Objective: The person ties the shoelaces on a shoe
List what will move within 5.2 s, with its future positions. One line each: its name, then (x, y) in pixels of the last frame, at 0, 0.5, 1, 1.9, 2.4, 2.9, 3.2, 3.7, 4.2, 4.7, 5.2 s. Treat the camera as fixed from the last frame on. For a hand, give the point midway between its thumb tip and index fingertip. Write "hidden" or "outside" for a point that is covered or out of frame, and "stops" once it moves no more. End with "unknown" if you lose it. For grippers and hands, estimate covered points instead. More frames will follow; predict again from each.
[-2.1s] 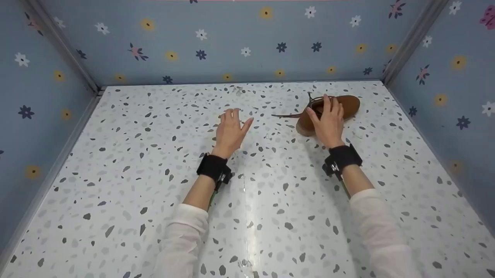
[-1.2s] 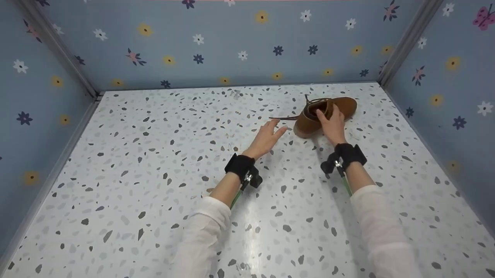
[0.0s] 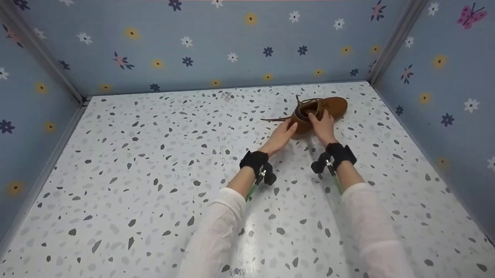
brown suede shoe: (316, 114) (315, 115) (313, 115) (303, 118) (295, 120) (283, 123) (278, 125) (268, 128) (264, 130) (260, 133) (256, 136)
brown shoelace: (299, 104) (299, 104) (298, 104) (288, 108) (282, 108) (270, 111) (264, 113) (255, 115) (249, 118) (246, 120) (241, 123)
left hand: (288, 117) (287, 118) (288, 117) (281, 121) (276, 121) (266, 121) (263, 121) (256, 120) (251, 123) (246, 127) (243, 131)
right hand: (313, 108) (312, 109) (311, 109) (303, 112) (296, 113) (284, 115) (280, 117) (272, 120) (268, 123) (264, 125) (259, 128)

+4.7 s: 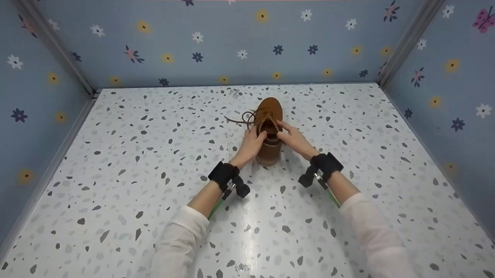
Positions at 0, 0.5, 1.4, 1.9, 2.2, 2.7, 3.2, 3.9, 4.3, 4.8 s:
brown suede shoe: (268, 131) (264, 133) (261, 138) stops
brown shoelace: (254, 117) (249, 120) (245, 123) (245, 124) (245, 125) (245, 126) (244, 126) (249, 123) (256, 123) (261, 126)
left hand: (255, 124) (251, 128) (248, 134) (247, 135) (247, 136) (247, 137) (246, 136) (236, 124) stops
right hand: (272, 123) (268, 126) (265, 131) (265, 132) (265, 133) (265, 135) (265, 125) (257, 118) (270, 117) (299, 118)

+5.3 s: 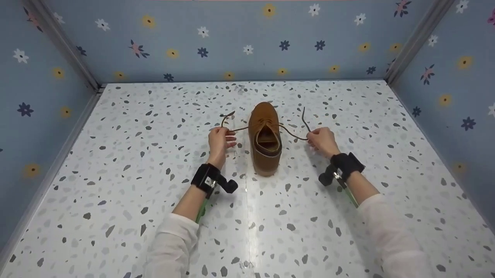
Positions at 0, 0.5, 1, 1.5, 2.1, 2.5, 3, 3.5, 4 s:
left hand: (221, 125) (223, 136) (242, 142) (249, 127) (248, 115) stops
right hand: (303, 133) (293, 131) (284, 131) (278, 129) (280, 133) (282, 124) (282, 117) (278, 109) (274, 109)

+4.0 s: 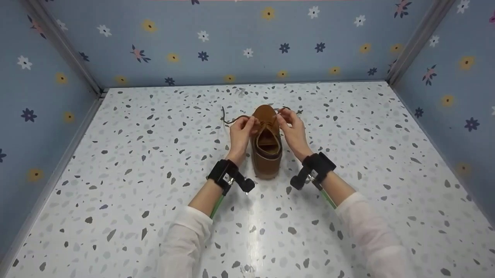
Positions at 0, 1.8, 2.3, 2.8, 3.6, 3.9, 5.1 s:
brown shoelace: (266, 124) (269, 111) (262, 105) (248, 109) (253, 111) (253, 111) (267, 105)
left hand: (248, 116) (264, 115) (267, 113) (267, 113) (267, 117) (267, 116) (262, 116)
right hand: (275, 112) (271, 100) (257, 91) (243, 96) (255, 99) (257, 106) (269, 93)

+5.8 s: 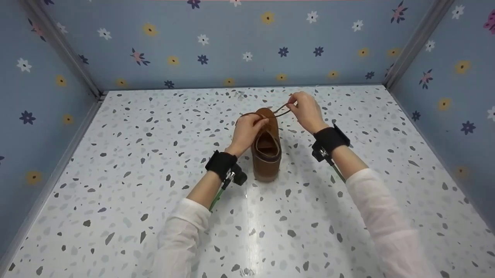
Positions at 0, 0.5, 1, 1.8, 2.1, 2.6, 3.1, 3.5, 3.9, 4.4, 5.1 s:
brown shoelace: (275, 112) (279, 113) (278, 110) (273, 107) (272, 106) (269, 106) (268, 108) (267, 109) (269, 112) (270, 118) (267, 120)
right hand: (282, 102) (292, 104) (293, 106) (283, 91) (278, 88) (272, 85) (270, 85) (270, 88) (276, 99) (278, 110) (269, 117)

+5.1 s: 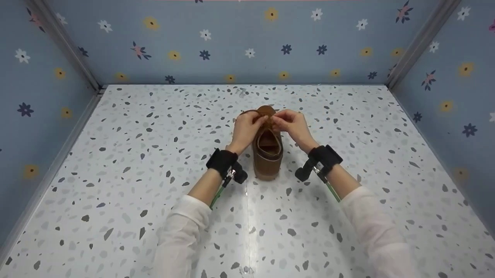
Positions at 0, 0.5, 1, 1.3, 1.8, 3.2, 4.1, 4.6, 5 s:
right hand: (271, 115) (275, 114) (279, 106) (271, 109) (262, 117) (265, 116) stops

